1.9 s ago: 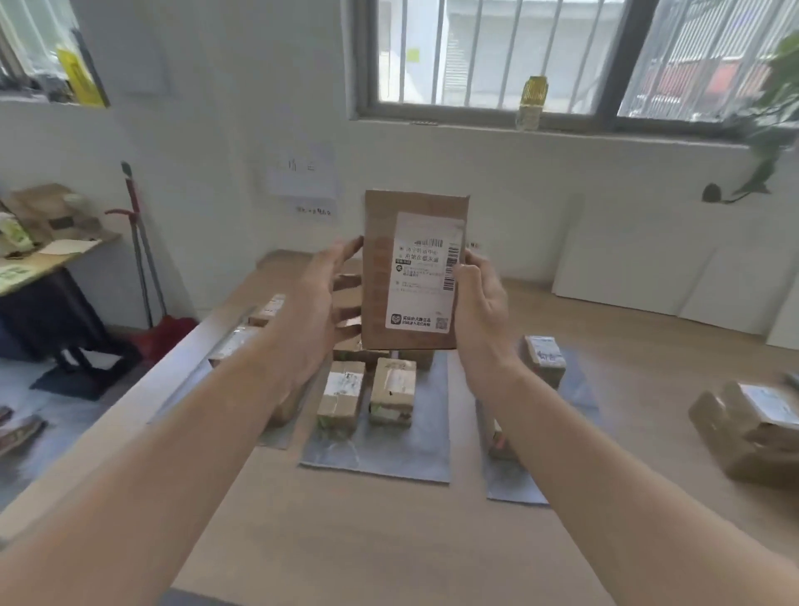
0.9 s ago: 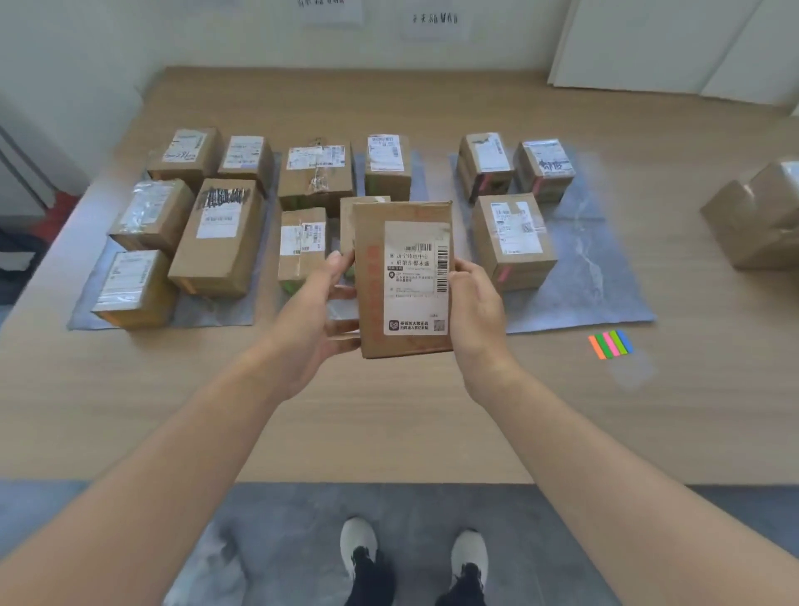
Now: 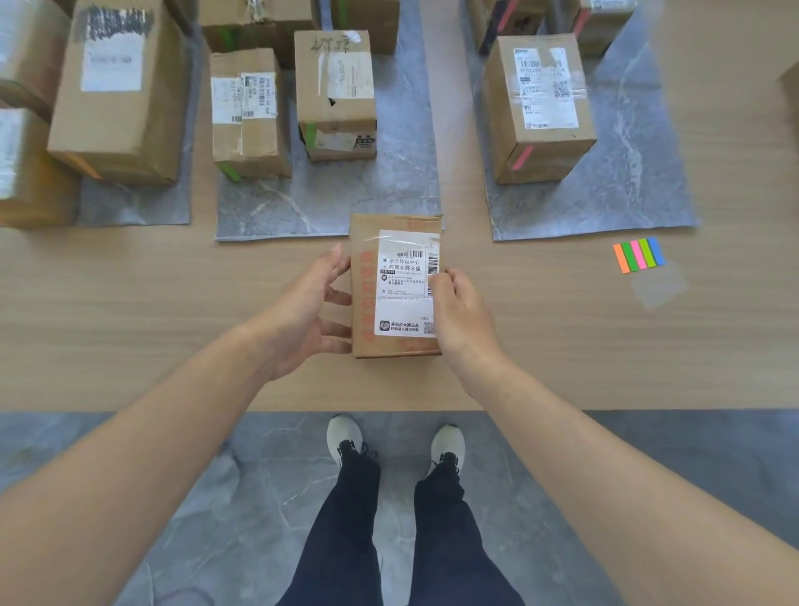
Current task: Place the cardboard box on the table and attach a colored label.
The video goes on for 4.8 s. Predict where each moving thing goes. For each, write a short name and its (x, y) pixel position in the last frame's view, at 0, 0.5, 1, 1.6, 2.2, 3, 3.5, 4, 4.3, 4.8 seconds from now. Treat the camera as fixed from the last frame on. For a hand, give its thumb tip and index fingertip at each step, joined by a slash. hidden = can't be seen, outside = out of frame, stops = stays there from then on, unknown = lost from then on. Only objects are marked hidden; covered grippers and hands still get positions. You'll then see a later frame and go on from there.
pink sticky label: hidden hidden hidden hidden hidden hidden hidden hidden (679, 225) (683, 204)
left hand: (343, 245)/(368, 262) (368, 233)/(339, 221) (562, 218)/(526, 209) (681, 219)/(643, 229) (665, 213)/(650, 237) (626, 272)/(616, 273) (625, 270)/(618, 272) (630, 283)/(636, 265) (636, 283)/(639, 265) (680, 209)/(669, 213)
right hand: (437, 278)/(423, 279) (455, 275)/(444, 286) (581, 255)/(557, 266) (689, 251)/(678, 249) (639, 261)/(634, 249) (642, 263)/(637, 249) (637, 260)/(641, 255) (651, 241)/(645, 243) (685, 225)/(683, 224) (687, 228)/(689, 220)

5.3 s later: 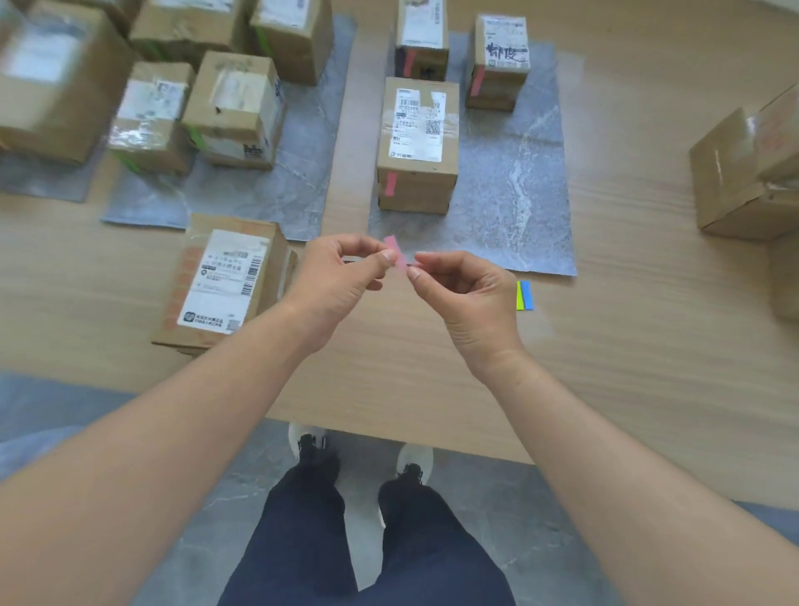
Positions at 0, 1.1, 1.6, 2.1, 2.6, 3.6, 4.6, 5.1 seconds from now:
cardboard box with white shipping label and red print on the cardboard: (225, 284) (225, 284) (225, 288) (233, 288) (229, 289) (418, 116) (533, 152) (512, 158)
pink sticky label: (395, 252) (181, 288) (189, 289) (194, 294) (178, 290) (368, 96) (521, 138) (500, 144)
left hand: (395, 253)/(394, 261) (166, 269)/(160, 286) (183, 278)/(158, 279) (183, 271)/(171, 267) (152, 270)/(186, 287) (301, 29)/(354, 74) (525, 101)/(528, 137) (505, 122)/(528, 128)
right hand: (415, 277)/(420, 265) (235, 280)/(265, 261) (228, 281)/(251, 262) (249, 295)/(258, 268) (253, 290)/(226, 294) (500, 84)/(464, 73) (603, 129)/(575, 123) (560, 150)/(551, 137)

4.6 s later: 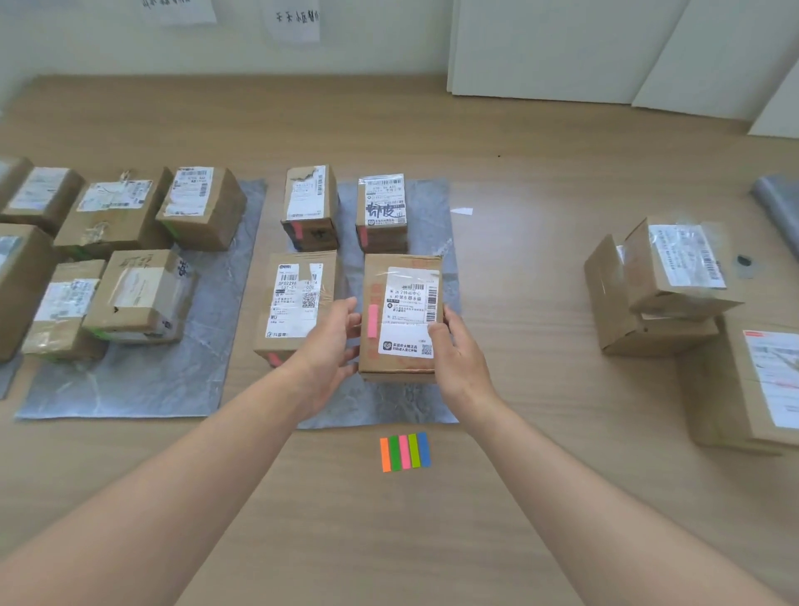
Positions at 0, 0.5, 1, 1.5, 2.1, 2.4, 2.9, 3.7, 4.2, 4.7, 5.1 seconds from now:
cardboard box with torn red-and-white shipping label: (745, 385) (745, 385) (745, 385) (745, 385) (745, 385) (745, 385) (745, 385) (745, 385) (753, 384) outside outside
left hand: (357, 303)/(377, 322) (359, 305)/(376, 313) (340, 258)/(361, 269) (41, 345)/(276, 204) unknown
right hand: (431, 322)/(419, 305) (421, 318)/(419, 299) (431, 272)/(432, 255) (449, 367)/(427, 245) unknown

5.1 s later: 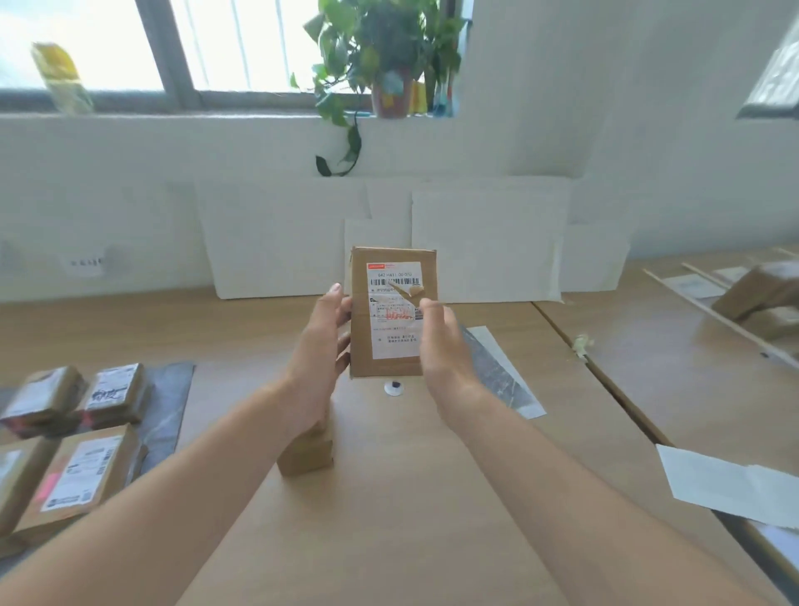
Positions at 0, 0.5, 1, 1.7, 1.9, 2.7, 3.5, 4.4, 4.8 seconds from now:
cardboard box with torn red-and-white shipping label: (393, 312) (389, 199) (164, 217) outside outside outside outside outside outside
left hand: (339, 290)/(382, 302) (280, 159)/(363, 174) outside/(79, 194) outside outside outside outside outside outside
right hand: (424, 300)/(410, 311) (451, 188)/(424, 199) (230, 217)/(209, 226) outside outside outside outside outside outside

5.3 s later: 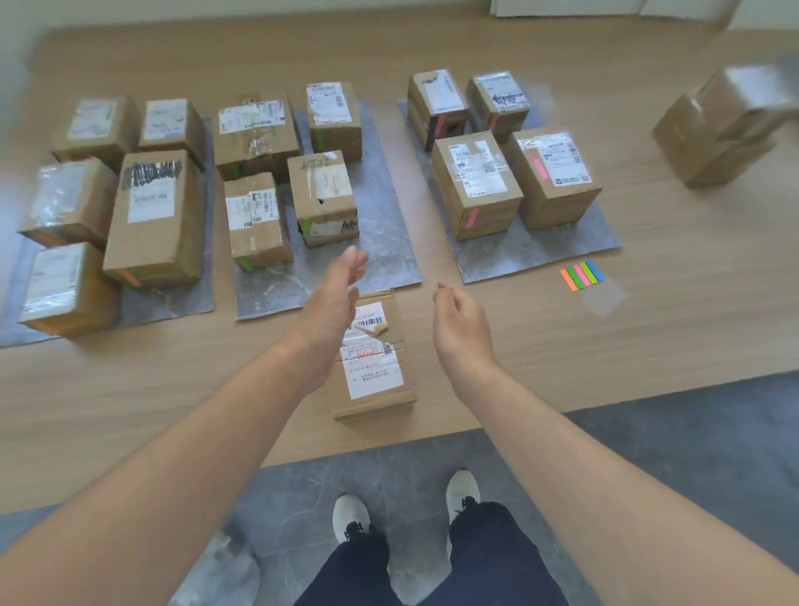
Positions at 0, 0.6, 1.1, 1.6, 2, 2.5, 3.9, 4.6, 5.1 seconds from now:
green sticky label: hidden hidden hidden hidden hidden hidden hidden (576, 275) (592, 244)
left hand: (351, 250)/(368, 250) (539, 235)/(547, 248) (604, 233)/(595, 248) (576, 241)/(583, 256) (578, 236)/(583, 253) (578, 238)/(577, 257) (570, 260)/(574, 264) (556, 290)/(576, 278) (572, 278)/(573, 269)
right hand: (441, 289)/(433, 281) (574, 257)/(552, 253) (609, 265)/(599, 263) (581, 286)/(577, 270) (579, 286)/(575, 272) (581, 276)/(579, 277) (584, 285)/(587, 271) (583, 279)/(581, 269) (602, 252)/(618, 246)

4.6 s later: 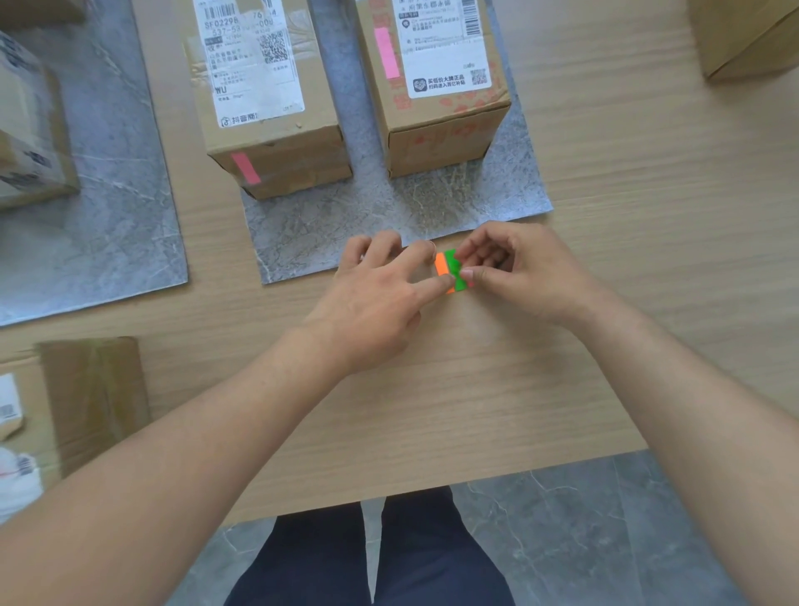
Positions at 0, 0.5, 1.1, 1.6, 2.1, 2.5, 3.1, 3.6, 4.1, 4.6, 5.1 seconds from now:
cardboard box with torn red-and-white shipping label: (69, 415) (69, 415) (69, 415) (69, 415) (69, 415) (64, 409) (69, 402) (77, 395) (79, 395) (47, 426) (45, 421)
green sticky label: (454, 266) (471, 224) (345, 254) (41, 366) outside outside (8, 574) outside outside outside outside
left hand: (404, 304)/(448, 278) (427, 290)/(442, 263) (347, 262)/(341, 270) (20, 366)/(15, 380) outside outside outside outside outside outside outside
right hand: (463, 276)/(460, 261) (484, 243)/(507, 237) (360, 302)/(374, 267) (169, 338)/(159, 313) outside outside outside outside (13, 545)/outside outside outside

